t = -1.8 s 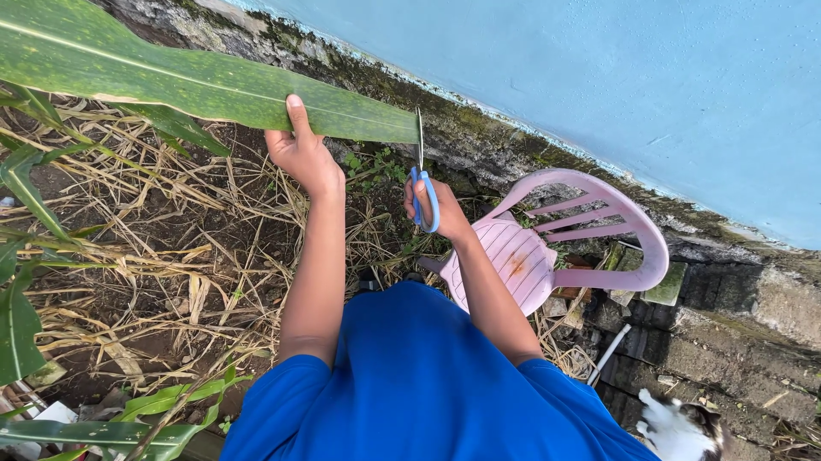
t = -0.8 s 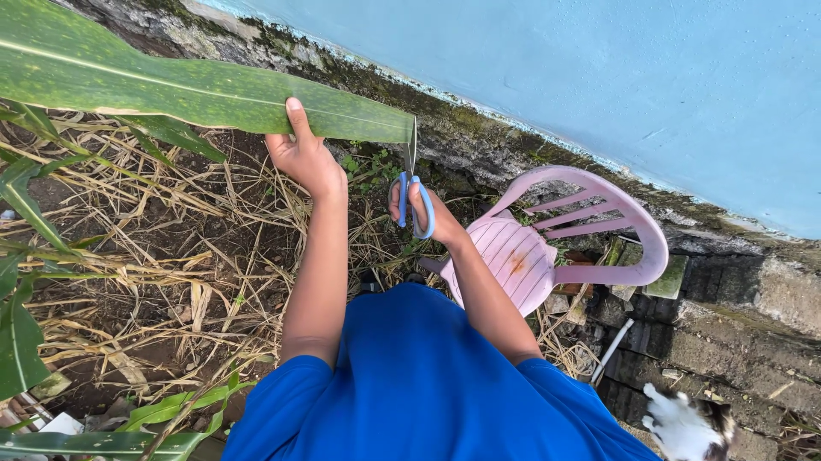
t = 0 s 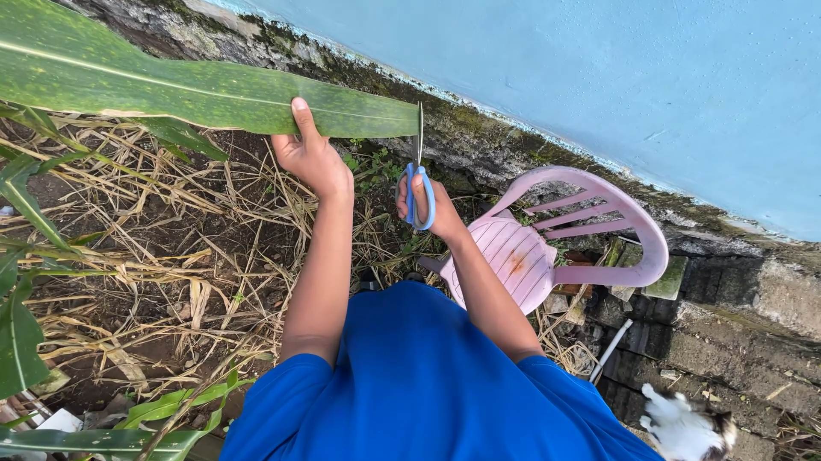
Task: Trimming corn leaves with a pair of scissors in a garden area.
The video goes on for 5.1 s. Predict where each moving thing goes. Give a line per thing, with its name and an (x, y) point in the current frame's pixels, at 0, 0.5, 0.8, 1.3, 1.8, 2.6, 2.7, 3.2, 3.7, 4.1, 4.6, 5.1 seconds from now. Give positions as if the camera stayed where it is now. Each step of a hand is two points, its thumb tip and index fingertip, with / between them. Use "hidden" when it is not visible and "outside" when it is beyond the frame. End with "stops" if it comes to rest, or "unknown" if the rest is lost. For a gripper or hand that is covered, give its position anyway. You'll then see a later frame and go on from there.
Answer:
long green corn leaf: (192, 92) (187, 89) (186, 85) (186, 84) (186, 83) (200, 86) (202, 85) (201, 88) (192, 88) (186, 82) (178, 75) (180, 78)
left hand: (296, 108)/(295, 101) (288, 108)/(288, 100) (287, 108)/(288, 101) (287, 108)/(291, 104) (286, 106)/(289, 101) (303, 106)/(306, 100) (304, 107)/(307, 101) (304, 108)/(305, 105) (294, 110)/(294, 104) (290, 107)/(292, 103) (281, 100)/(286, 97) (293, 104)/(294, 101)

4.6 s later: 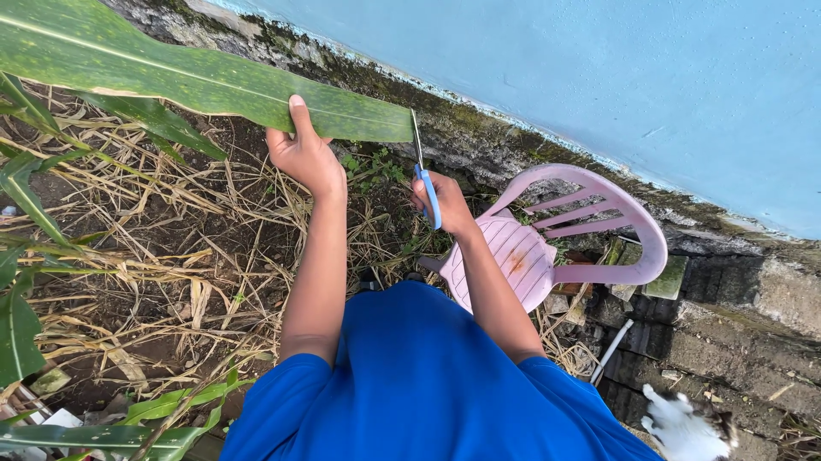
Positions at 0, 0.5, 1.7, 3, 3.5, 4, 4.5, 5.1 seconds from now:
long green corn leaf: (190, 78) (193, 81) (201, 99) (202, 104) (200, 105) (194, 99) stops
left hand: (292, 102)/(296, 99) (304, 106)/(304, 103) (309, 114)/(305, 108) (313, 121)/(304, 115) (307, 122)/(301, 116) stops

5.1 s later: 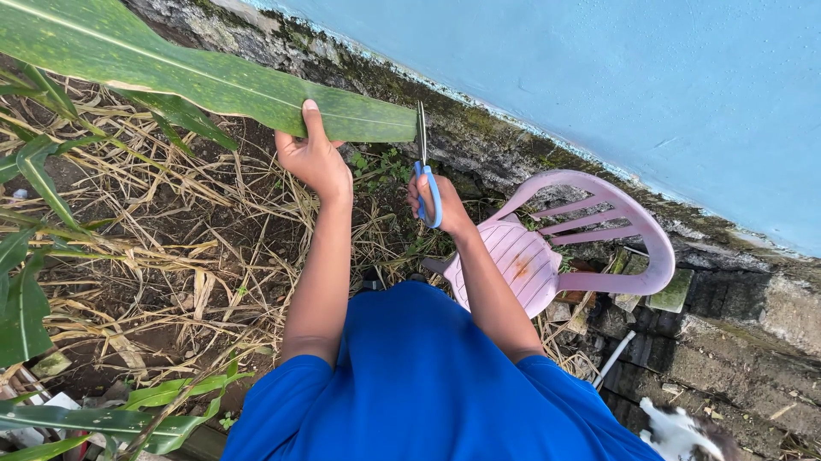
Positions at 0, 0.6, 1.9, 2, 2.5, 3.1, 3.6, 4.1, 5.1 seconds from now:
blue-handled scissors: (423, 170) (423, 173) (430, 171) (431, 169) (439, 166) (437, 165) (436, 171) stops
long green corn leaf: (196, 78) (198, 77) (221, 83) (224, 83) (230, 85) (229, 85) (224, 82) stops
left hand: (307, 106)/(302, 101) (308, 106)/(304, 101) (333, 106)/(331, 102) (336, 106)/(332, 103) (351, 111)/(345, 109) (347, 112)/(340, 108) (340, 109)/(335, 107) stops
right hand: (417, 173)/(415, 198) (418, 179)/(417, 200) (427, 170)/(413, 193) (429, 169)/(414, 190) (437, 164)/(421, 186) (432, 165)/(421, 190) (435, 172)/(420, 191) stops

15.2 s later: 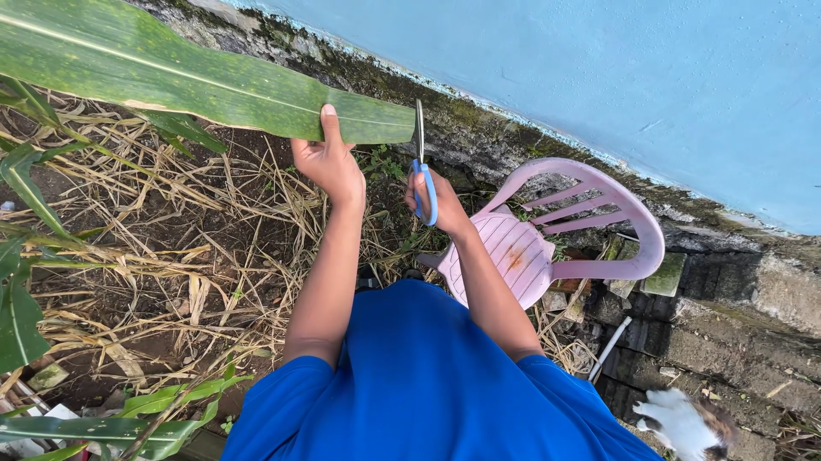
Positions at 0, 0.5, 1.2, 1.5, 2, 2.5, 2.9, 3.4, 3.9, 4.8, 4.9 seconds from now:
long green corn leaf: (199, 83) (209, 85) (207, 87) (207, 88) (210, 95) (208, 96) (207, 92) (205, 90) (206, 90) (226, 89) (227, 89)
left hand: (326, 111)/(319, 108) (335, 109)/(325, 105) (332, 109)/(321, 103) (333, 110)/(322, 105) (342, 115)/(333, 110) (338, 114)/(330, 110) (337, 113)/(330, 109) (337, 114)/(330, 110) (337, 115)/(330, 110) (359, 113)/(351, 111) (360, 113)/(351, 112)
right hand: (416, 173)/(411, 188) (425, 172)/(409, 193) (426, 176)/(410, 193) (425, 173)/(408, 189) (424, 166)/(410, 185) (421, 169)/(415, 186) (422, 173)/(414, 187) (420, 173)/(415, 188) (419, 173)/(416, 189) (432, 170)/(415, 187) (432, 170)/(415, 187)

